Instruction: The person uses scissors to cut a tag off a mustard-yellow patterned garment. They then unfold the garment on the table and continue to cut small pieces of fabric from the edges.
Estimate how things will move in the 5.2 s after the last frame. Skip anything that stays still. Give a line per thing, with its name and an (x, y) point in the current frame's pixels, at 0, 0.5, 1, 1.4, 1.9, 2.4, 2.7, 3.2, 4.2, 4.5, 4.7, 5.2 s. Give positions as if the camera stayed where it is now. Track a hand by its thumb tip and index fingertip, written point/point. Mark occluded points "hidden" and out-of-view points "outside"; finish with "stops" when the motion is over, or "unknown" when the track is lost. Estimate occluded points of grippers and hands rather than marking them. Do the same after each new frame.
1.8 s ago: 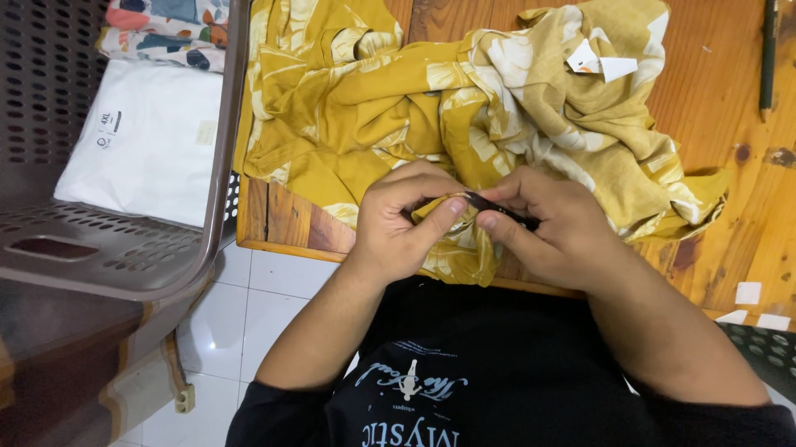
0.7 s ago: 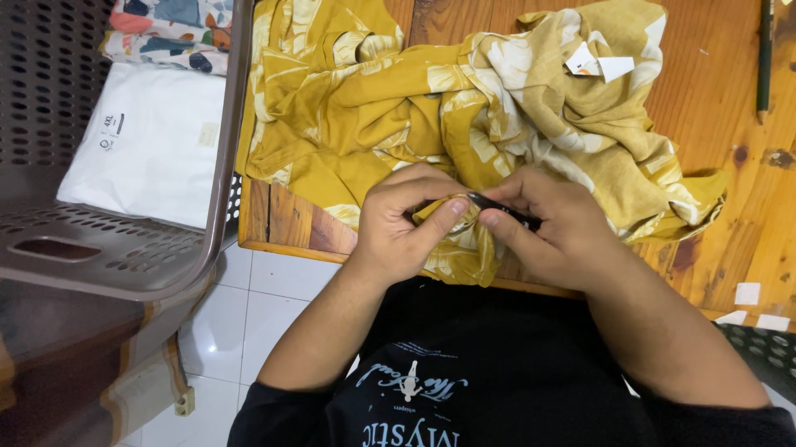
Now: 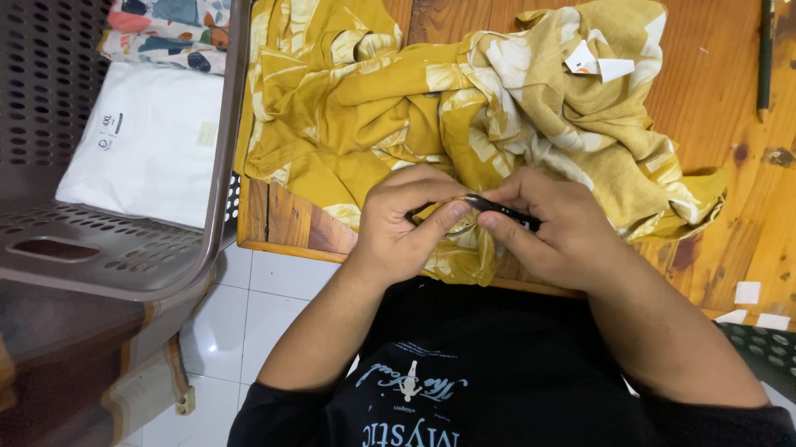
small black thread scissors: (501, 210) (500, 210) (500, 212) (504, 209) (509, 206) (533, 209) (528, 207) (562, 167) (547, 196) (534, 191) (534, 198) (540, 197)
left hand: (467, 200)/(473, 198) (467, 201)/(473, 199) (467, 201)/(473, 199) (467, 201)/(473, 199) (471, 200)/(477, 196) (474, 201)/(469, 172) (477, 211)/(468, 177) (453, 196)/(452, 168) (441, 236)/(440, 230) (460, 229)/(447, 203) (484, 206)/(478, 183) (377, 175)/(396, 191)
right hand: (493, 213)/(494, 199) (491, 214)/(491, 202) (489, 217)/(494, 205) (496, 211)/(495, 201) (500, 203)/(496, 192) (480, 220)/(484, 196) (483, 215)/(483, 207) (529, 174)/(532, 168) (507, 207)/(507, 179) (493, 204)/(492, 172) (490, 212)/(492, 178) (498, 211)/(505, 189)

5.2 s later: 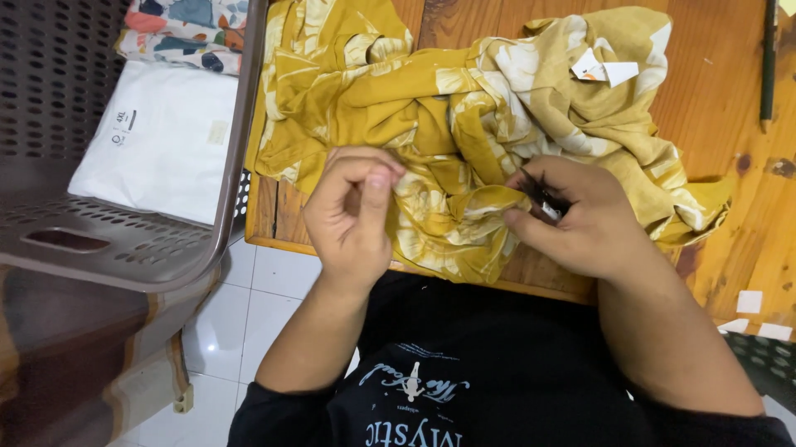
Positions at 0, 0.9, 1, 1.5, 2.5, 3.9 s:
mustard-yellow leaf-patterned garment: (479, 137) (474, 139) (475, 139) (444, 149) (432, 130) (464, 76)
small black thread scissors: (545, 199) (573, 166) (576, 163) (562, 187) (548, 117) outside
left hand: (388, 172)/(405, 189) (395, 162)/(406, 158) (393, 164)/(406, 162) (306, 141)/(290, 101) (332, 134)/(340, 109) outside
right hand: (503, 212)/(511, 190) (530, 162)/(545, 161) (532, 161)/(547, 162) (523, 189)/(497, 176) (489, 134)/(490, 127) (616, 1)/outside

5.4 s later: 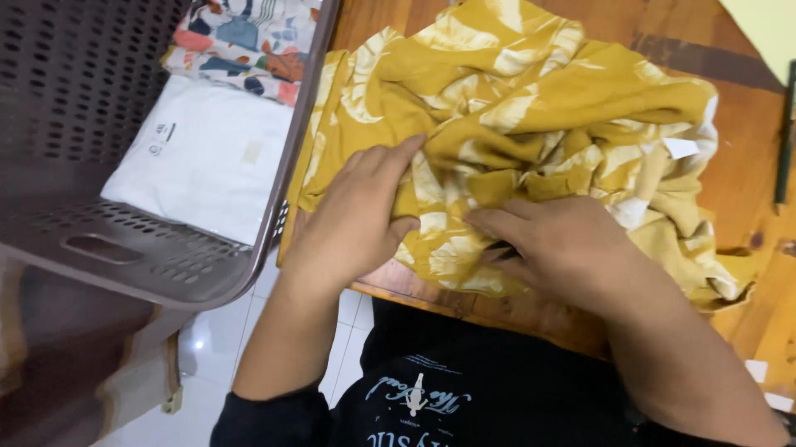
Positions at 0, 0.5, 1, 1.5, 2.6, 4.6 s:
mustard-yellow leaf-patterned garment: (516, 151) (491, 167) (504, 160) (561, 155) (591, 190) (575, 194)
small black thread scissors: (504, 252) (710, 108) (603, 270) outside hidden (600, 98)
left hand: (416, 226)/(418, 132) (389, 245)/(389, 169) (480, 281)/(504, 234) (474, 122)/(473, 66) (538, 71)/outside (521, 78)/(515, 34)
right hand: (492, 267)/(479, 223) (667, 100)/(661, 110) (545, 270)/(521, 250) outside outside (557, 113)/(553, 70)

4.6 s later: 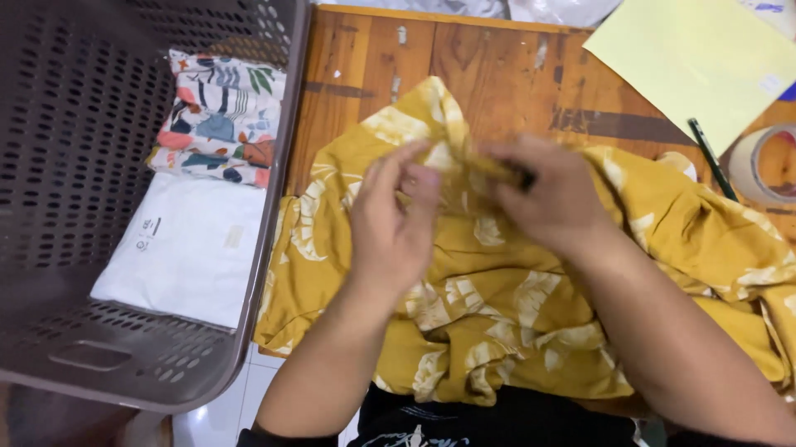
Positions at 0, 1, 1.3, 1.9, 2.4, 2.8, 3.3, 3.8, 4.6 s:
mustard-yellow leaf-patterned garment: (510, 267) (529, 301) (538, 303) (548, 295) (535, 285) (532, 278) (563, 262) (574, 273) (574, 275)
small black thread scissors: (522, 175) (522, 214) (545, 215) (632, 219) (591, 242) (638, 232) (649, 239) (649, 234) (634, 277)
left hand: (440, 183)/(429, 147) (401, 209)/(396, 205) (401, 201)/(388, 187) (410, 196)/(417, 181) (489, 219)/(491, 215) (460, 209)/(452, 192) (516, 246)/(502, 194) (567, 275)/(566, 257) (551, 266)/(553, 258)
right hand: (490, 189)/(479, 156) (488, 228)/(473, 179) (483, 224)/(478, 209) (569, 221)/(575, 234) (535, 254)/(524, 208) (567, 234)/(583, 174) (604, 242)/(610, 180) (614, 235)/(611, 156) (555, 280)/(562, 247)

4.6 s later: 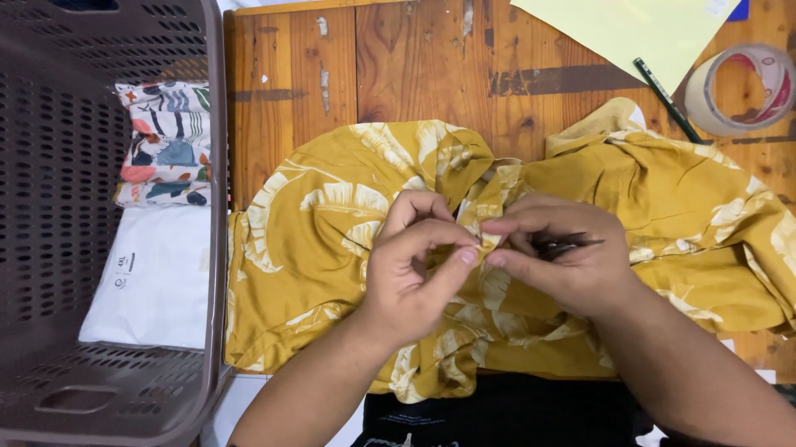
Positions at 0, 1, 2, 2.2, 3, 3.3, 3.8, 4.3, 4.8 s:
mustard-yellow leaf-patterned garment: (500, 255) (483, 251) (473, 247) (473, 246) (471, 246) stops
small black thread scissors: (563, 246) (522, 220) (492, 246) stops
left hand: (471, 249)/(474, 239) (461, 235)/(453, 220) (453, 241)/(437, 212) (454, 239)/(437, 212) (458, 241)/(441, 215) stops
right hand: (487, 262)/(486, 226) (514, 230)/(503, 176) (470, 253)/(478, 232) stops

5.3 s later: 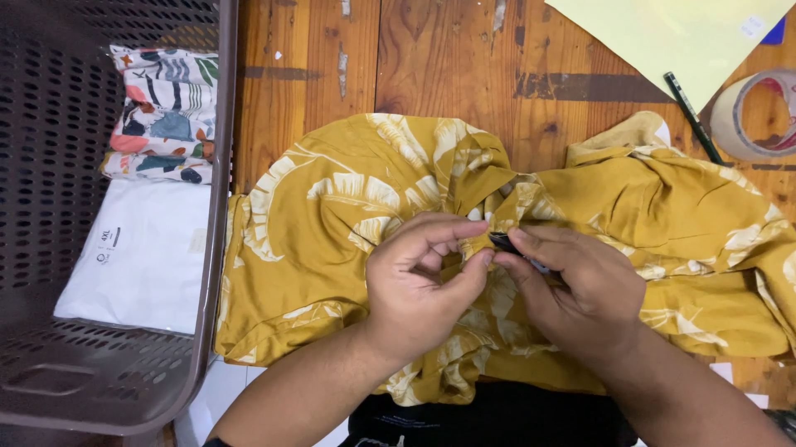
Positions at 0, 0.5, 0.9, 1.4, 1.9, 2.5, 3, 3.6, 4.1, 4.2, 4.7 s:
mustard-yellow leaf-patterned garment: (498, 251) (501, 252) (505, 253) (511, 255) (510, 257) (506, 259) (504, 254) (508, 256) (513, 256) (513, 256) (506, 254)
small black thread scissors: (517, 250) (520, 252) (574, 262) (562, 283) (544, 269) (551, 243) (597, 265) (579, 260) (589, 254) (599, 255) (540, 258)
left hand: (491, 254)/(482, 226) (493, 254)/(484, 230) (490, 248)/(491, 250) (486, 249)/(497, 219) (478, 241)/(472, 224) (433, 223)/(411, 194) (491, 259)/(473, 209) (519, 279)/(507, 240) (508, 275)/(510, 259) (505, 271)/(507, 256) (496, 262)/(497, 247)
right hand: (496, 256)/(515, 239) (497, 257)/(514, 238) (512, 257)/(528, 216) (506, 259)/(512, 252) (509, 253)/(518, 229) (494, 258)/(504, 205) (528, 262)/(540, 226) (528, 255)/(526, 246) (528, 249)/(555, 214) (549, 256)/(578, 209) (519, 266)/(542, 246)

